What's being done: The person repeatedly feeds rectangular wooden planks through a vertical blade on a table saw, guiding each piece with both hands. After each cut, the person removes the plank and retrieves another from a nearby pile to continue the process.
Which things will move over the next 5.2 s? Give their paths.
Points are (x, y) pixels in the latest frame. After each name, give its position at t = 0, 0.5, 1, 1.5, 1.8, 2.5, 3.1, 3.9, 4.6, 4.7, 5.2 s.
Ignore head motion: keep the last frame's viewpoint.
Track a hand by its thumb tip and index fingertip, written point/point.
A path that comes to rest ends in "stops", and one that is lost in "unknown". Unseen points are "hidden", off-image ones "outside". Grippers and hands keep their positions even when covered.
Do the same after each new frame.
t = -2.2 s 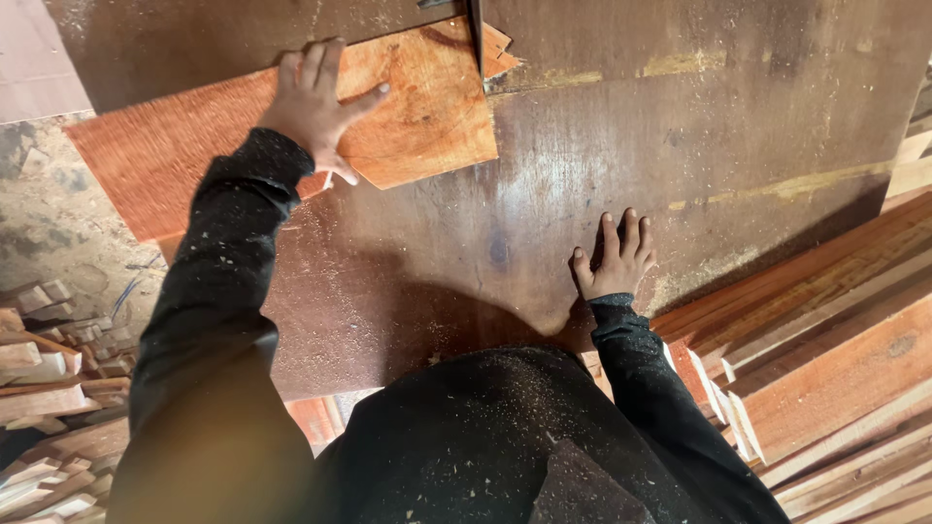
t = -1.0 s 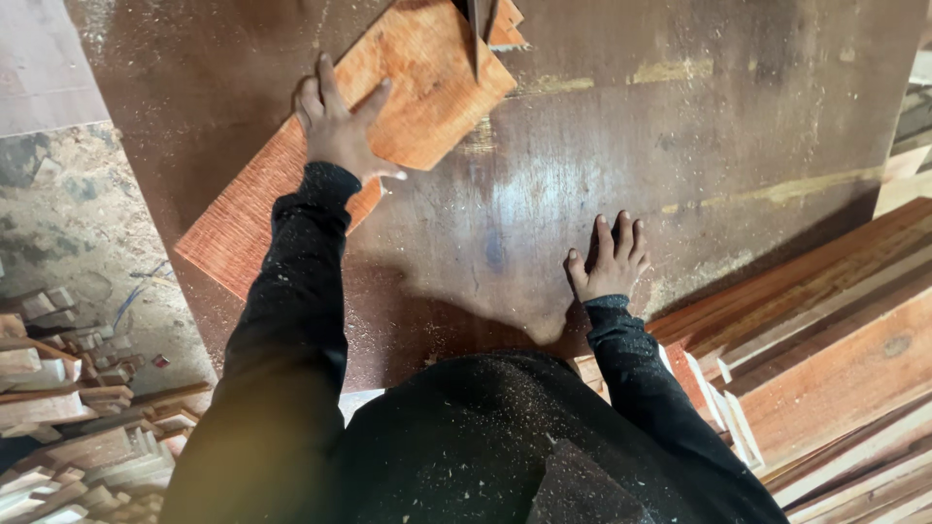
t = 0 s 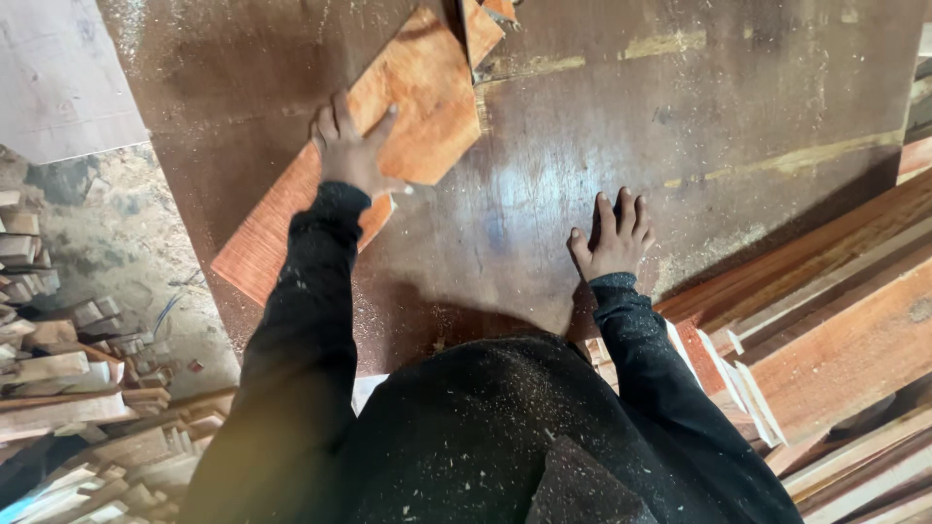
orange plank with curved, notched edge: (349, 163) (371, 187) (373, 162) (366, 134) (368, 122) (397, 177) (413, 164) (402, 114) (404, 99) (405, 96) (411, 156)
left hand: (405, 193)/(394, 111) (428, 213)/(406, 132) (431, 186)/(404, 104) (420, 150)/(392, 59) (421, 137)/(390, 46) (448, 197)/(416, 118) (461, 169)/(414, 98) (453, 111)/(401, 30) (454, 96)/(406, 16) (454, 92)/(406, 10) (457, 141)/(412, 69)

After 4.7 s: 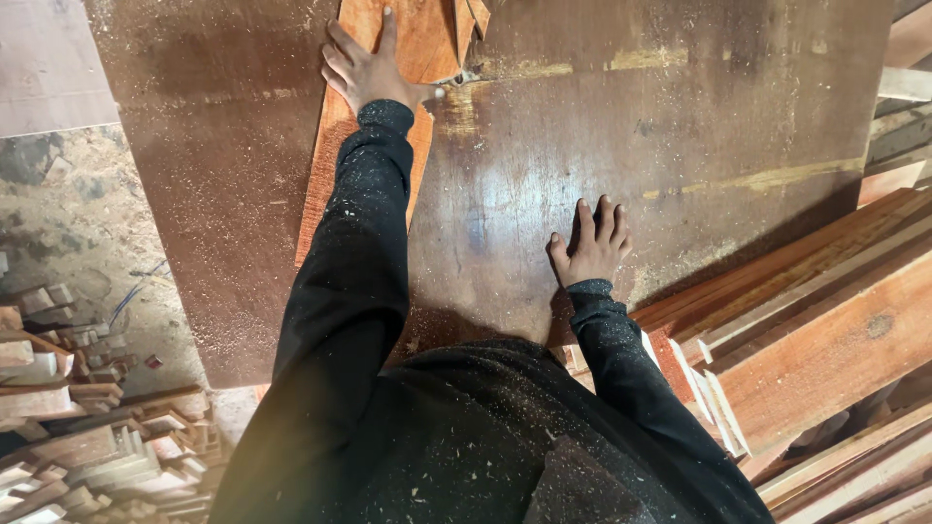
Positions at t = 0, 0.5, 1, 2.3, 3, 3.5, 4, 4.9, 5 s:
orange plank with curved, notched edge: (382, 96) (388, 158) (399, 178) (424, 149) (425, 131) (432, 186) (437, 173) (437, 134) (437, 129)
left hand: (431, 92)/(382, 9) (434, 142)/(388, 69) (446, 174)/(396, 103) (425, 116)/(402, 71) (412, 89)/(393, 52) (427, 158)/(409, 123) (430, 146)/(412, 112) (422, 91)/(401, 58) (422, 87)/(400, 56)
right hand: (556, 234)/(583, 202) (556, 236)/(580, 204) (556, 236)/(583, 202) (467, 324)/(463, 262) (462, 311)/(458, 245) (476, 353)/(474, 298) (492, 340)/(485, 281) (507, 292)/(495, 233) (507, 289)/(496, 229)

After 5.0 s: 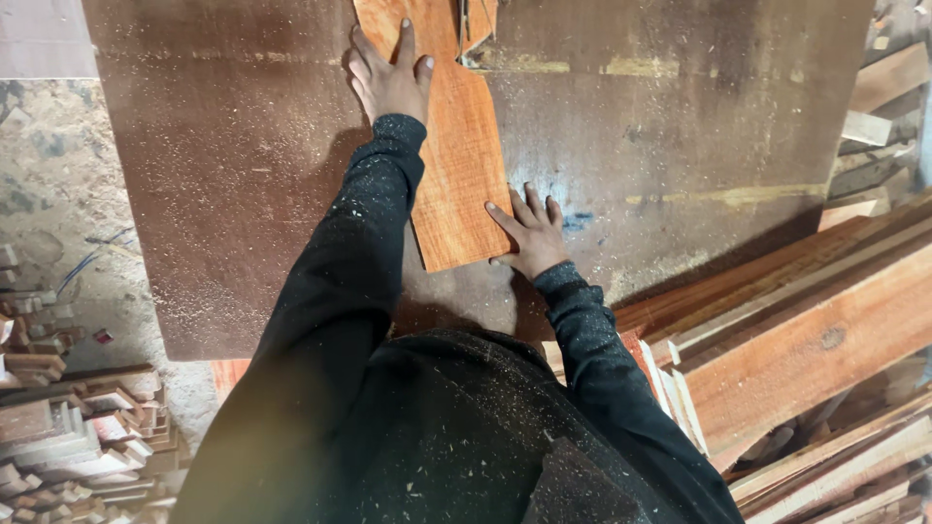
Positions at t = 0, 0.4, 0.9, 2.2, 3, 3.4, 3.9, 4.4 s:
orange plank with curved, notched edge: (437, 99) (443, 122) (443, 119) (520, 207) outside outside outside (423, 78)
left hand: (425, 56)/(406, 21) (434, 91)/(416, 57) (432, 82)/(409, 47) (540, 290)/(531, 254) (389, 226)/(352, 207) (387, 211)/(349, 190) (395, 194)/(354, 174) (469, 250)/(442, 221)
right hand: (493, 267)/(488, 206) (512, 287)/(503, 233) (522, 278)/(511, 222) (547, 218)/(553, 146) outside outside outside (490, 115)/(491, 63)

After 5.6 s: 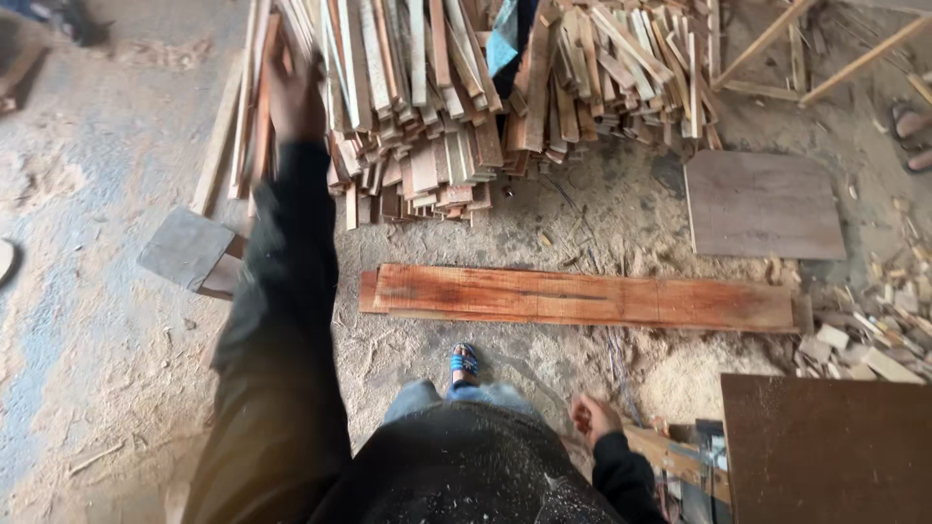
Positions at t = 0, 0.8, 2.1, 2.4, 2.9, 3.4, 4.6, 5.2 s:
rectangular plank with dark knot: hidden hidden outside outside (829, 523) (833, 479) (890, 470) (882, 472)
left hand: (319, 52)/(280, 30) (490, 395)/(487, 390) (772, 396)/(783, 392) (928, 313)/(927, 313) outside (609, 462)/(673, 460) (649, 466)/(704, 452) (637, 477)/(684, 453)
right hand: (578, 383)/(573, 388) outside outside outside outside outside outside outside

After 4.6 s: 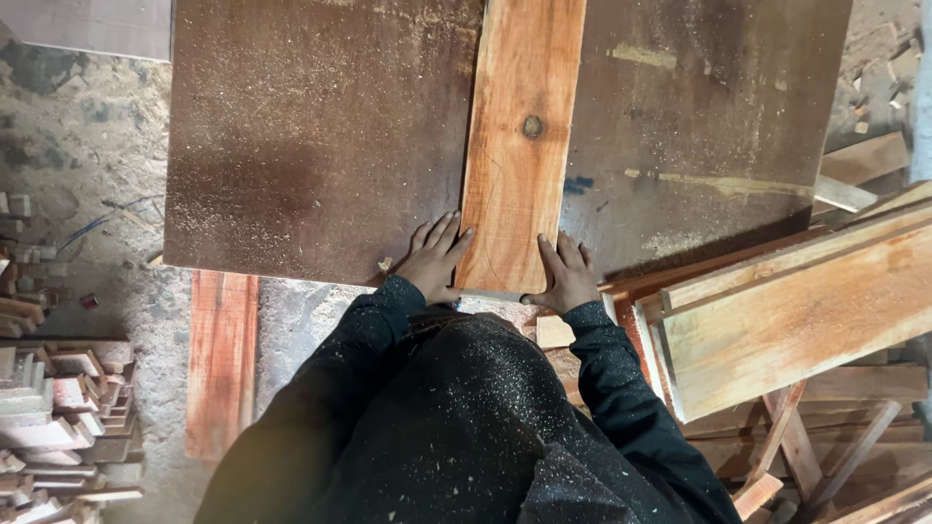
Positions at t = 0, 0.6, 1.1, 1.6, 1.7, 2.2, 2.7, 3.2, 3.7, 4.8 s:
rectangular plank with dark knot: (521, 134) (526, 140) (535, 95) (538, 32) (539, 19) (533, 60) (519, 132) (513, 94) (513, 79) (539, 88)
left hand: (463, 296)/(469, 228) (470, 307)/(464, 247) (476, 256)/(475, 198) (487, 197)/(483, 142) (489, 183)/(486, 126) (477, 224)/(477, 170) (368, 197)/(356, 164) (425, 123)/(399, 64) (425, 129)/(402, 59) (499, 236)/(475, 169)
right hand: (525, 305)/(543, 235) (526, 319)/(542, 253) (534, 271)/(552, 202) (544, 210)/(559, 140) (546, 195)/(561, 124) (538, 229)/(554, 169) (504, 234)/(515, 187) (502, 153)/(525, 103) (505, 141)/(522, 85) (520, 250)/(539, 186)

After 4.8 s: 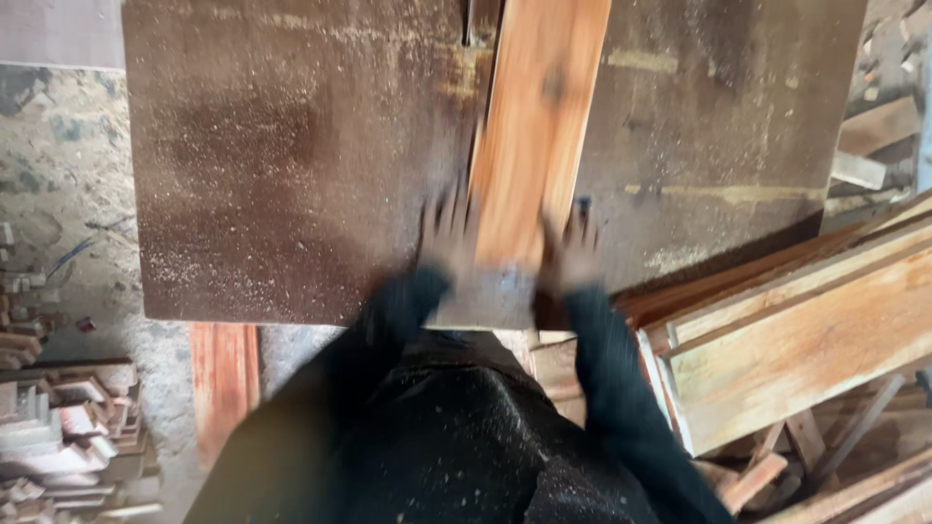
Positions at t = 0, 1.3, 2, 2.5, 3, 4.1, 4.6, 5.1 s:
rectangular plank with dark knot: (542, 90) (534, 3) (535, 35) (536, 44) (537, 42) (532, 23) (524, 177) (489, 205)
left hand: (502, 260)/(473, 190) (462, 195)/(444, 120) (426, 169)/(397, 93) (434, 197)/(395, 110) (431, 195)/(396, 108) (454, 147)/(410, 55) (443, 227)/(421, 159) (453, 259)/(447, 192)
right hand: (524, 266)/(543, 201) (501, 208)/(520, 148) (466, 208)/(462, 173) (476, 197)/(469, 151) (516, 140)/(531, 67) (514, 121)/(527, 45) (510, 240)/(526, 182) (533, 237)/(559, 178)

